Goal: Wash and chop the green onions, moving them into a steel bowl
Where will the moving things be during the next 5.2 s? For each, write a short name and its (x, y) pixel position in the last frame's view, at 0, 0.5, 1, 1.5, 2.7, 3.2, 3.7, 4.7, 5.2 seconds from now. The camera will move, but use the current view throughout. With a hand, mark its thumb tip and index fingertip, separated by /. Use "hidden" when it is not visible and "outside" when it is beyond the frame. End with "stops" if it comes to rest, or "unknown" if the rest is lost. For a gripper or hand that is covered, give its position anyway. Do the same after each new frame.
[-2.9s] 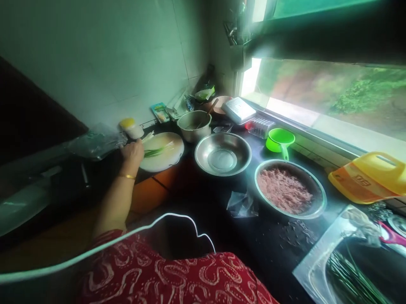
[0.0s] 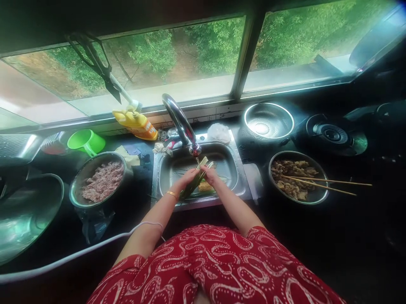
bunch of green onions: (194, 180) (196, 183) (195, 182) (189, 180) (191, 176) (190, 175) (190, 178) (183, 177) (193, 170)
left hand: (201, 169)/(201, 173) (204, 173)/(203, 175) (206, 178)/(204, 180) (199, 178)/(196, 178) (202, 173)/(200, 174) (200, 170)/(198, 173) (202, 173)/(199, 175) (194, 173)/(191, 174) (204, 164)/(202, 166)
right hand: (199, 165)/(201, 166) (199, 168)/(202, 168) (200, 166)/(203, 168) (211, 161)/(211, 162) (206, 155)/(210, 159) (203, 158)/(206, 161) (200, 161)/(202, 159) (193, 164)/(194, 160) (201, 155)/(196, 156)

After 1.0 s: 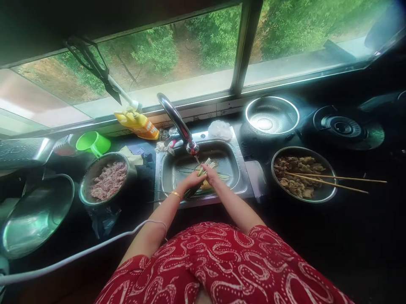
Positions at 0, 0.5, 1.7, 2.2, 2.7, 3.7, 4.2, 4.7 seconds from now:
bunch of green onions: (196, 181) (190, 178) (192, 175) (190, 174) (191, 177) (184, 176) (192, 169) (207, 151)
left hand: (207, 176)/(205, 178) (200, 177)/(197, 177) (202, 171)/(201, 172) (201, 168)/(199, 171) (202, 171)/(199, 174) (194, 171)/(192, 173) (204, 162)/(202, 164) (201, 153)/(201, 155)
right hand: (201, 164)/(204, 166) (212, 159)/(212, 160) (207, 153)/(211, 157) (204, 156)/(207, 159) (200, 159)/(202, 157) (193, 162)/(194, 159) (200, 153)/(195, 154) (209, 135)/(209, 136)

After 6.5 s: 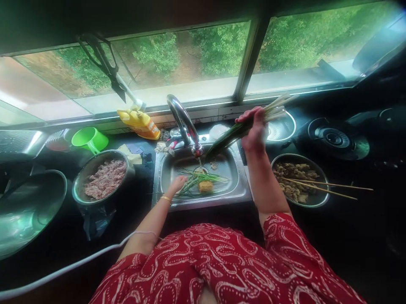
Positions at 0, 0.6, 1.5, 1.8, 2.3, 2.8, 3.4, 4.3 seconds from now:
bunch of green onions: (238, 131) (201, 166) (147, 190) outside hidden hidden hidden hidden
bunch of green onions: (199, 180) (199, 180) (199, 180) (194, 178) (186, 174) (177, 170) (191, 177) (186, 177)
left hand: (189, 176)/(188, 179) (203, 172)/(204, 169) (141, 179)/(141, 179) outside unknown
right hand: (254, 111)/(240, 117) (205, 148)/(205, 151) unknown

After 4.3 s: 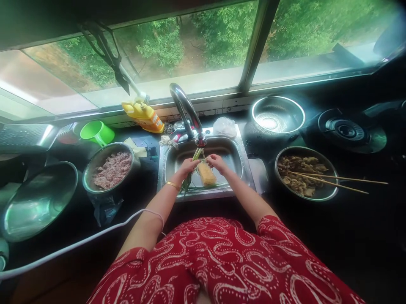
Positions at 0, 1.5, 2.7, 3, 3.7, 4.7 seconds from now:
bunch of green onions: (190, 169) (199, 167) (196, 165) (196, 165) (197, 166) (200, 169)
left hand: (203, 161)/(196, 164) (210, 157)/(206, 160) (204, 160)/(202, 161) (205, 161)/(203, 161) (210, 160)/(205, 163) (211, 162)/(208, 163)
right hand: (205, 158)/(206, 159) (204, 155)/(207, 157) (208, 158)/(209, 159) (202, 159)/(206, 163) (207, 161)/(212, 162) (214, 149)/(217, 154)

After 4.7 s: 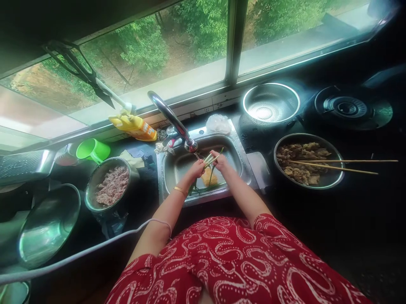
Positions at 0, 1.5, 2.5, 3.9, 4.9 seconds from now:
bunch of green onions: (199, 172) (200, 168) (200, 169) (192, 171) (182, 172)
left hand: (208, 164)/(205, 165) (204, 159)/(205, 164) (201, 162)/(202, 163) (197, 163)/(197, 168) (198, 164)/(195, 166)
right hand: (210, 150)/(213, 154) (208, 158)/(211, 159) (216, 149)/(215, 154) (209, 158)/(212, 159) (200, 164)/(198, 165)

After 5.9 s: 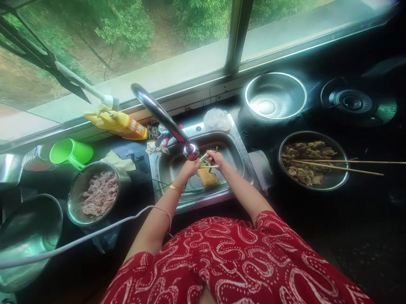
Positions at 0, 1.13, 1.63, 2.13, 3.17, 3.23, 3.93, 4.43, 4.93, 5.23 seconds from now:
bunch of green onions: (192, 169) (189, 173) (186, 177) (188, 179) (190, 179) (190, 179) (192, 176) (190, 176) (194, 178) (194, 179)
left hand: (200, 161)/(200, 166) (193, 172)/(193, 172) (195, 165)/(194, 170) (202, 170)/(197, 173) (202, 168)/(197, 172) (202, 168)/(197, 171) (205, 166)/(200, 168) (201, 165)/(198, 166) (208, 171)/(206, 172) (208, 166)/(206, 170)
right hand: (204, 150)/(209, 154) (206, 161)/(207, 160) (191, 159)/(196, 162) (214, 143)/(215, 151) (218, 146)/(221, 151) (217, 147)/(220, 152) (201, 161)/(202, 162) (214, 152)/(216, 155) (200, 160)/(206, 163) (199, 157)/(204, 160)

